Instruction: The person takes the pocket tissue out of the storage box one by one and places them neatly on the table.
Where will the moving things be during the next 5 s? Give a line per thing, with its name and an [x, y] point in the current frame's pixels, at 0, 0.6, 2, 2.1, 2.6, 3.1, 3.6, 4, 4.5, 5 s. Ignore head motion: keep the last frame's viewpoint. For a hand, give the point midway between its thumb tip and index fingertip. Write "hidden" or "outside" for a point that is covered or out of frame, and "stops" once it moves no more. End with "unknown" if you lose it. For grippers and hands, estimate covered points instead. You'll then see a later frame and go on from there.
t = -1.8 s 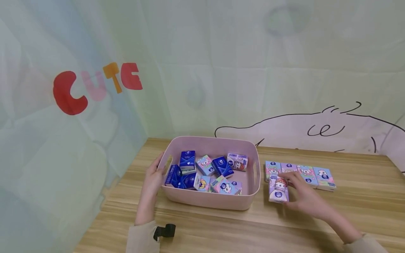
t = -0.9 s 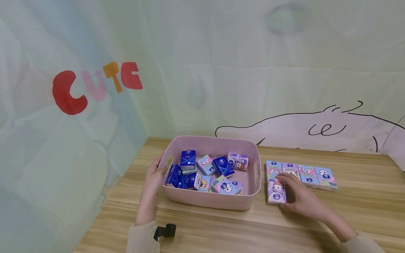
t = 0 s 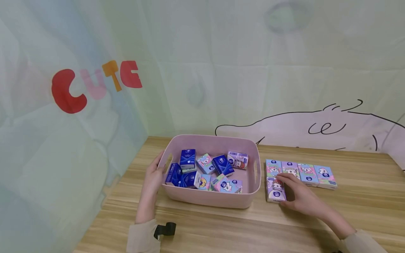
light blue cartoon tissue pack: [225, 186] [225, 186] [225, 186] [225, 186] [225, 185] [224, 185] [223, 184] [225, 180] [236, 166] [264, 167]
right hand: [268, 189] [265, 177] [220, 179] [219, 180] [212, 184] [214, 183] [213, 182] [214, 177] [226, 166] [253, 166]

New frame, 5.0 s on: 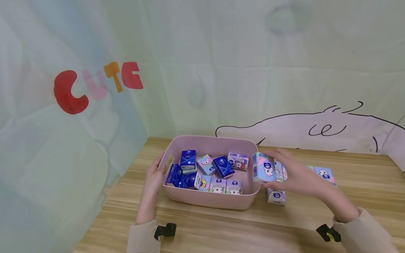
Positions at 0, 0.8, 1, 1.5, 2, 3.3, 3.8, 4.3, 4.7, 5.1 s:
light blue cartoon tissue pack: [265, 168] [294, 184] [296, 187] [296, 191] [296, 192] [293, 195] stops
right hand: [253, 167] [283, 184] [285, 187] [284, 190] [284, 191] [279, 185] [252, 163] [223, 160] [216, 162] [212, 165]

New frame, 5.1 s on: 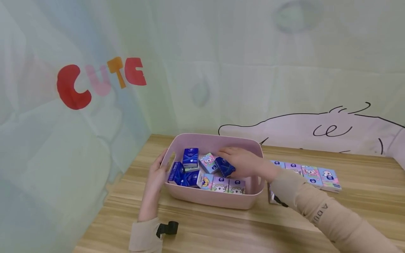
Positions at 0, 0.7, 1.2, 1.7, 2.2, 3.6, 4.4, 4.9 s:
dark blue tissue pack: [225, 167] [223, 168] [223, 167] [224, 164] [240, 161] [310, 189] [319, 198] [318, 197]
right hand: [214, 164] [213, 165] [212, 165] [211, 162] [227, 158] [296, 186] [302, 195] [300, 195]

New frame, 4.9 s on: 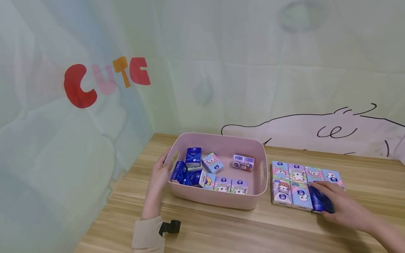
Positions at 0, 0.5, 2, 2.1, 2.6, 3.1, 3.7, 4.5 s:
purple tissue pack with white cartoon animal: [239, 188] [239, 188] [239, 188] [239, 188] [239, 188] [237, 187] [237, 183] [252, 165]
right hand: [303, 196] [302, 196] [234, 174] [231, 177] [234, 184] [234, 183] [225, 177] [242, 164]

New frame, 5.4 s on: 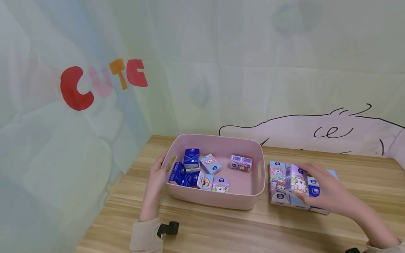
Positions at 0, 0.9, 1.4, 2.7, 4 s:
purple tissue pack with white cartoon animal: [297, 180] [342, 198] [342, 201] [338, 200] [338, 202]
right hand: [285, 179] [329, 196] [331, 199] [322, 196] [242, 164]

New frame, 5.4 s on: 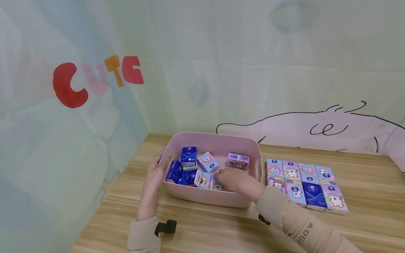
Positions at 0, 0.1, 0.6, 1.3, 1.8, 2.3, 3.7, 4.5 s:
purple tissue pack with white cartoon animal: [216, 183] [216, 183] [217, 182] [231, 164] [249, 176] [274, 198] [280, 213] [279, 214]
right hand: [211, 180] [211, 180] [211, 178] [222, 163] [240, 176] [262, 196] [266, 212] [266, 212]

